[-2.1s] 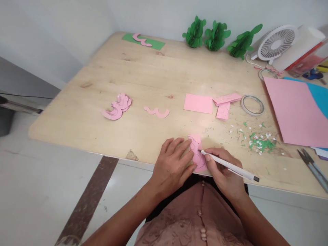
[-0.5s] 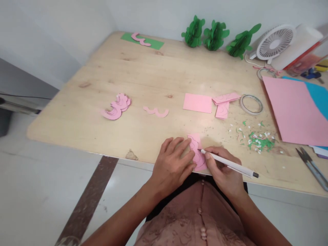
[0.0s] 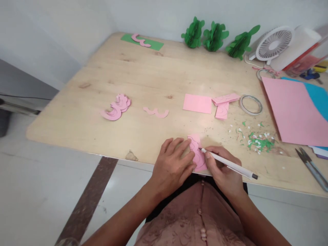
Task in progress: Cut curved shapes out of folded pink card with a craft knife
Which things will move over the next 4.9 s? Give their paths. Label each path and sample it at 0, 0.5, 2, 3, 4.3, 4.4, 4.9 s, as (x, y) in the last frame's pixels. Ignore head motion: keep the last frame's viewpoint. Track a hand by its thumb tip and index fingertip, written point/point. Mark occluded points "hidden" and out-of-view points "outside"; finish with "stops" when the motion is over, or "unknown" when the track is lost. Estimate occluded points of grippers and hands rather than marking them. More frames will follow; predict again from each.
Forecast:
white pen-shaped tool: (228, 163) (227, 161) (224, 156) (225, 157) (235, 170) (232, 168) (229, 164)
right hand: (208, 154)/(204, 153) (207, 152)/(204, 151) (206, 147)/(202, 147) (206, 148)/(204, 148) (211, 159)/(208, 158) (210, 158)/(206, 157) (207, 155)/(204, 154)

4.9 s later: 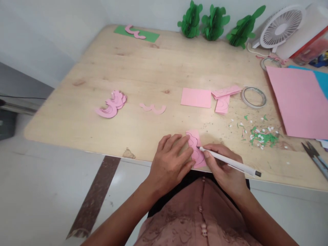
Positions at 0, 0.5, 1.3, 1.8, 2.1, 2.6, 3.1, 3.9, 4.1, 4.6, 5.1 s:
white pen-shaped tool: (229, 161) (231, 160) (235, 165) (237, 168) (238, 171) (239, 173) (240, 182) (228, 192) (228, 193) stops
right hand: (206, 152)/(203, 151) (207, 151)/(204, 151) (211, 155)/(208, 155) (213, 157)/(210, 157) (213, 158)/(211, 159) (215, 159)/(211, 160) (212, 168)/(207, 166) (209, 173)/(202, 166) stops

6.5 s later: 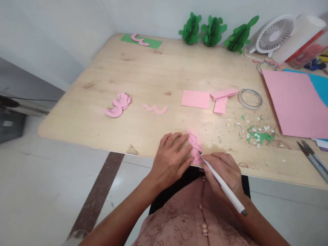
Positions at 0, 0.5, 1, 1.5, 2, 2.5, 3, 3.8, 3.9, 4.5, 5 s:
white pen-shaped tool: (222, 183) (222, 184) (233, 174) (228, 154) (227, 154) (228, 158) (231, 163) (241, 170) (238, 171) (227, 176) (226, 176)
right hand: (207, 165)/(201, 159) (207, 165)/(200, 159) (211, 160)/(205, 155) (207, 148)/(203, 146) (206, 148)/(202, 146) (208, 150)/(203, 149) (210, 153)/(206, 152) (215, 159)/(210, 156) (211, 163)/(206, 160) (204, 168)/(199, 166) (203, 167)/(199, 166)

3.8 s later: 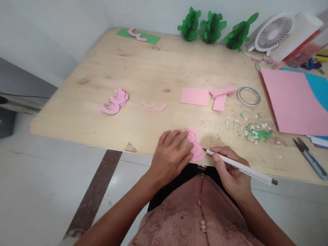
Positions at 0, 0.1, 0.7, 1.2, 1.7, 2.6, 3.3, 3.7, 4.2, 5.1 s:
white pen-shaped tool: (240, 166) (237, 167) (226, 172) (225, 172) (227, 172) (232, 168) (235, 166) (235, 165) (235, 164) (234, 162)
right hand: (214, 155)/(210, 153) (210, 159)/(205, 156) (203, 165)/(199, 163) (203, 164)/(198, 163) (205, 163)/(200, 163) (210, 159)/(206, 160) (211, 157)/(209, 158) (212, 156)/(210, 157) (213, 154)/(210, 155) (212, 152)/(209, 154)

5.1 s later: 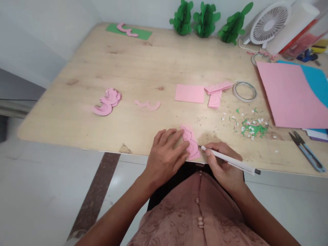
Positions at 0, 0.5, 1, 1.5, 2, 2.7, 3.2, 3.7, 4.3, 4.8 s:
white pen-shaped tool: (230, 159) (230, 160) (229, 165) (220, 170) (223, 170) (224, 170) (225, 170) (229, 168) (227, 174) (220, 177)
right hand: (208, 150)/(205, 152) (208, 150)/(206, 153) (206, 157)/(203, 157) (198, 162)/(194, 162) (200, 161)/(197, 162) (201, 161)/(197, 160) (202, 161)/(198, 161) (205, 160)/(202, 160) (207, 160)/(199, 154) (203, 162)/(196, 153)

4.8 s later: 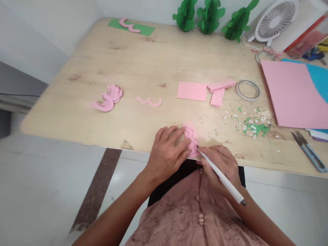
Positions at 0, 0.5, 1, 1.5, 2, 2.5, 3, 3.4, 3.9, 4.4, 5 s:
white pen-shaped tool: (221, 174) (237, 167) (231, 169) (234, 165) (232, 164) (233, 163) (231, 162) (230, 161) (230, 158) stops
right hand: (204, 159)/(197, 151) (212, 155)/(206, 150) (207, 158)/(203, 158) (210, 154)/(207, 154) (209, 152)/(206, 153) (210, 152)/(206, 152) (209, 151)/(205, 152) (209, 150)/(205, 151) stops

